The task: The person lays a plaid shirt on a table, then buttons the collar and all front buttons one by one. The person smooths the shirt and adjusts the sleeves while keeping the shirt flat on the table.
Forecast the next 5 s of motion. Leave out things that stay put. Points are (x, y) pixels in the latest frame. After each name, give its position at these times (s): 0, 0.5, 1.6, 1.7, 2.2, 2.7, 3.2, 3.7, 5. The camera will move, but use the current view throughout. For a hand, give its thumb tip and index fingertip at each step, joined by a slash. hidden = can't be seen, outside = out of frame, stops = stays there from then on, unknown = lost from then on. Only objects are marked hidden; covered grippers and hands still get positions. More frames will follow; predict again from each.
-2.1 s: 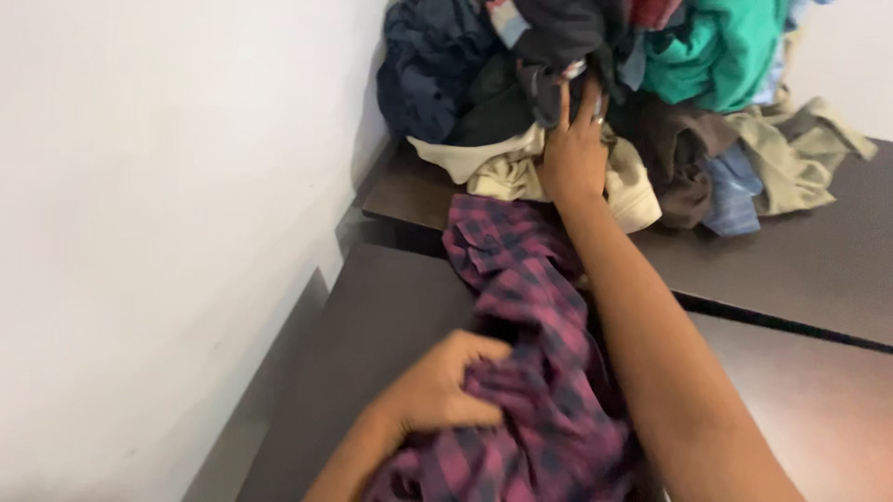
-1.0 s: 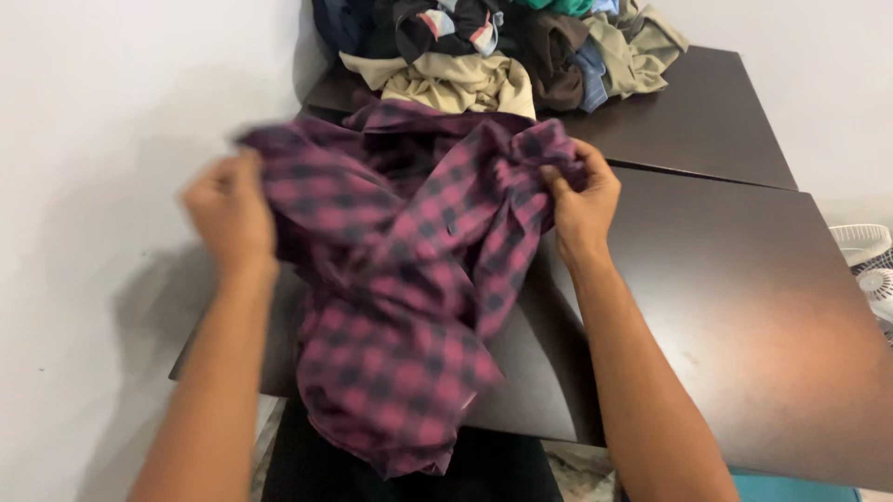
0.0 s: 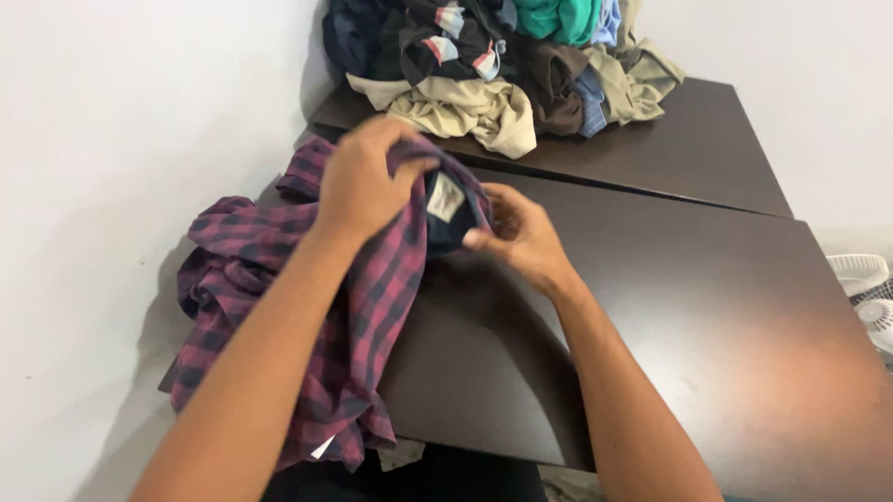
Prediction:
magenta and navy plaid shirt: (342, 314) (319, 249) (400, 329) (405, 330) (414, 331) (415, 333) (417, 333) (424, 320) (414, 319)
right hand: (470, 239)/(465, 209) (611, 112)/(580, 123) (543, 184)/(541, 171) (514, 208)/(534, 164) (558, 179)/(556, 169) (568, 185)/(579, 150) (564, 189)/(567, 188) (570, 175)/(591, 182) (501, 196)/(516, 175)

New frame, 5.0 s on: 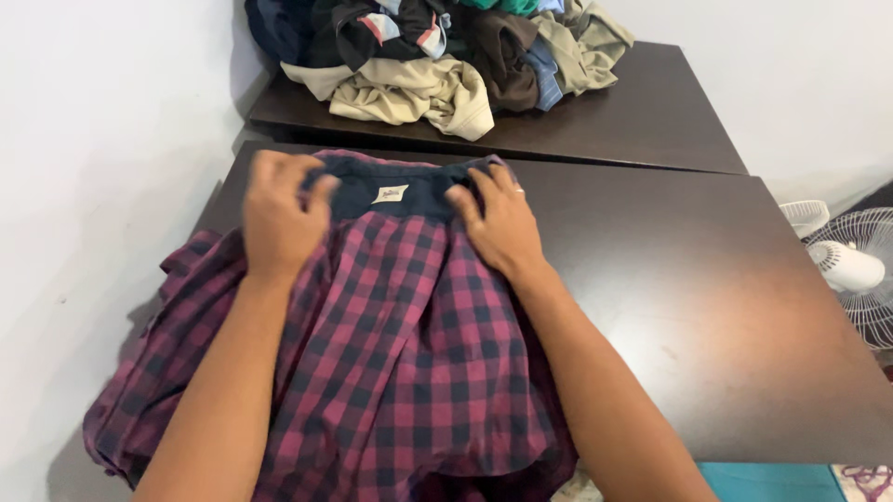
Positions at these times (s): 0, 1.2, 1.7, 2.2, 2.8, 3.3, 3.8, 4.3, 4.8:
left hand: (329, 184)/(318, 173) (407, 212)/(404, 206) (406, 209)/(408, 197) (400, 205)/(402, 192) (409, 219)/(408, 204) (403, 220)/(406, 199) (407, 211)/(406, 195) (361, 177)/(359, 169) (412, 212)/(408, 189)
right hand: (461, 198)/(475, 172) (463, 208)/(462, 178) (428, 217)/(454, 193) (423, 214)/(458, 213) (416, 233)/(453, 228) (450, 211)/(444, 208) (438, 207)/(441, 200) (446, 196)/(453, 201) (424, 208)/(422, 208)

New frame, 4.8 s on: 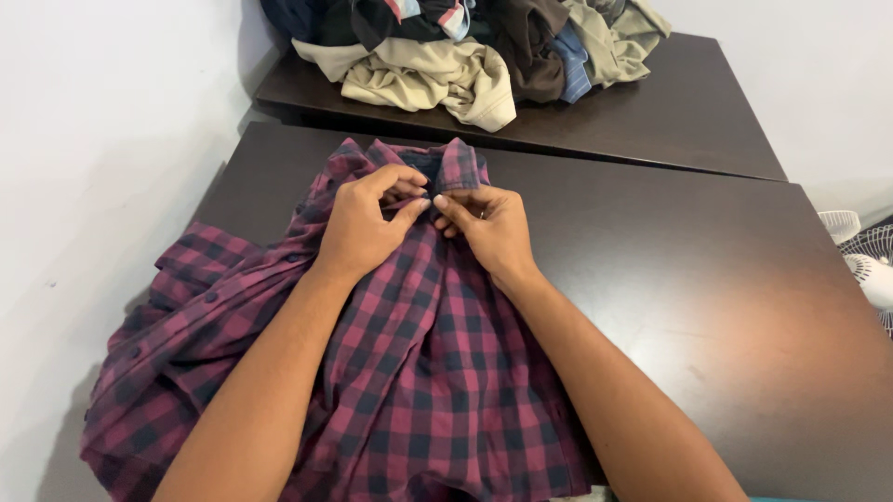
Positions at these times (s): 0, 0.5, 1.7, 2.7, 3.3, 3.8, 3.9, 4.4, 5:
left hand: (426, 201)/(423, 177) (423, 200)/(424, 182) (422, 202)/(405, 189) (413, 202)/(390, 196) (388, 182)/(390, 163) (413, 200)/(408, 195) (421, 209)/(414, 190) (418, 221)/(397, 169) (399, 209)/(403, 181)
right hand: (439, 198)/(436, 197) (443, 199)/(435, 194) (435, 207)/(435, 197) (422, 210)/(430, 199) (435, 186)/(427, 164) (440, 183)/(468, 155) (447, 177)/(476, 147) (437, 195)/(453, 181) (437, 198)/(447, 148)

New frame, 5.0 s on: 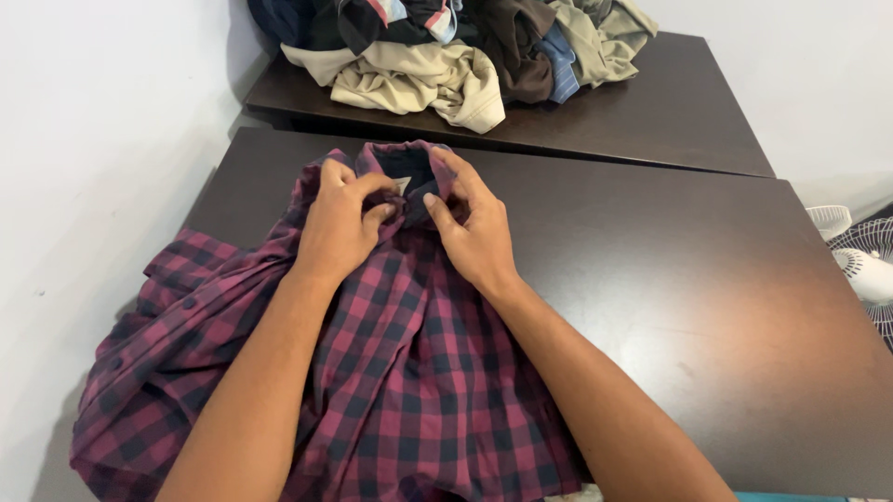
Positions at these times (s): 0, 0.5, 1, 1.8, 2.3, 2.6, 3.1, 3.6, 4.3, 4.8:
magenta and navy plaid shirt: (368, 351) (367, 349) (376, 343) (350, 327) (361, 248) (404, 232) (409, 329) (396, 326) (400, 327) (405, 320)
left hand: (391, 213)/(394, 184) (347, 149)/(317, 120) (336, 168)/(319, 159) (244, 93)/(216, 49) unknown
right hand: (428, 201)/(437, 151) (465, 185)/(481, 167) (462, 178)/(466, 181) (540, 79)/(509, 99) (638, 36)/(689, 25) outside (582, 153)/(601, 129) (520, 167)/(515, 150) (440, 215)/(422, 200) (474, 170)/(486, 140)

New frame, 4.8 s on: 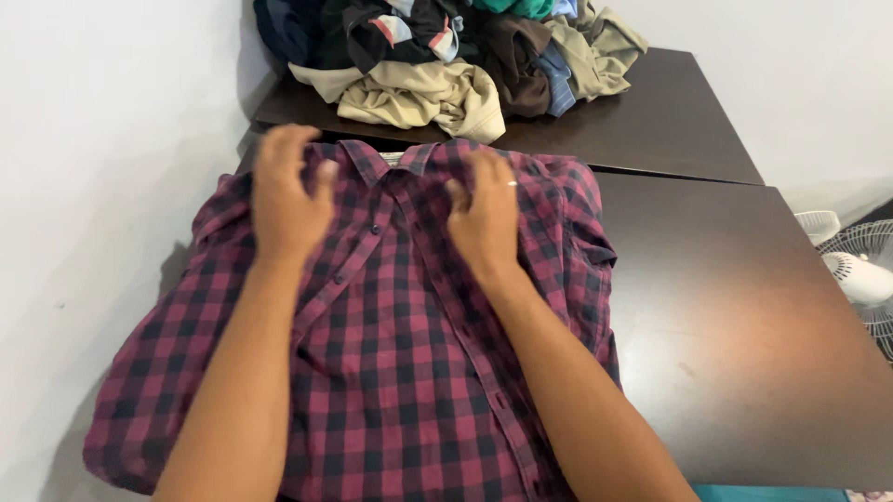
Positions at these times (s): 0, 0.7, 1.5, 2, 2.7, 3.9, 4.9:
left hand: (329, 170)/(311, 137) (344, 186)/(322, 149) (361, 184)/(363, 198) (362, 175)/(352, 172) (371, 214)/(361, 185) (377, 227)/(378, 216) (384, 216)/(373, 210)
right hand: (457, 185)/(467, 157) (478, 205)/(483, 188) (451, 200)/(464, 193) (460, 180)/(472, 174) (422, 221)/(427, 190) (403, 245)/(401, 219) (408, 212)/(404, 202)

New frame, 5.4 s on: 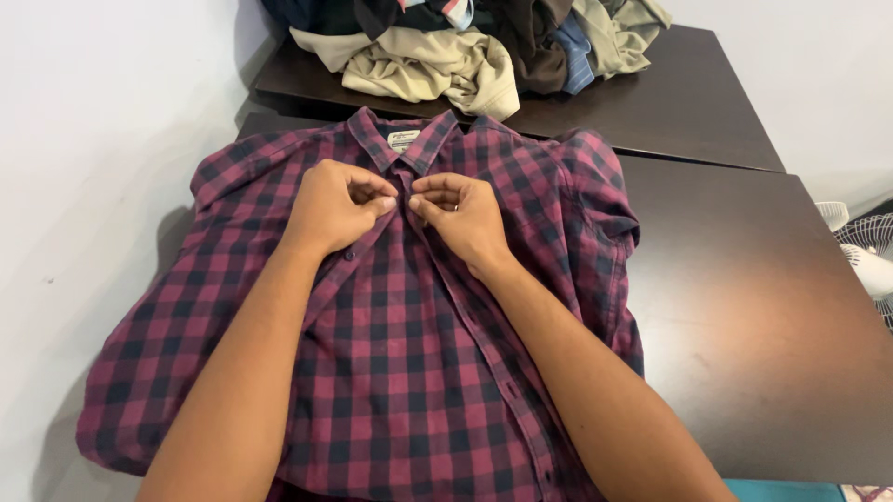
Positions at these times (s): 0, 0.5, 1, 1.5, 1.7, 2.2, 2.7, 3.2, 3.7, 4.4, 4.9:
left hand: (390, 204)/(391, 193) (393, 211)/(393, 199) (390, 212)/(390, 202) (393, 203)/(379, 190) (392, 203)/(376, 194) (404, 193)/(376, 199) (401, 198)/(385, 190) (391, 202)/(380, 193) (389, 206)/(367, 190) (388, 208)/(364, 183) (386, 206)/(365, 179)
right hand: (412, 202)/(414, 189) (407, 203)/(409, 188) (406, 203)/(410, 183) (401, 203)/(407, 183) (404, 201)/(404, 183) (400, 208)/(404, 188) (400, 213)/(404, 185) (400, 212)/(406, 181) (397, 209)/(406, 187) (395, 204)/(403, 207) (399, 205)/(401, 204)

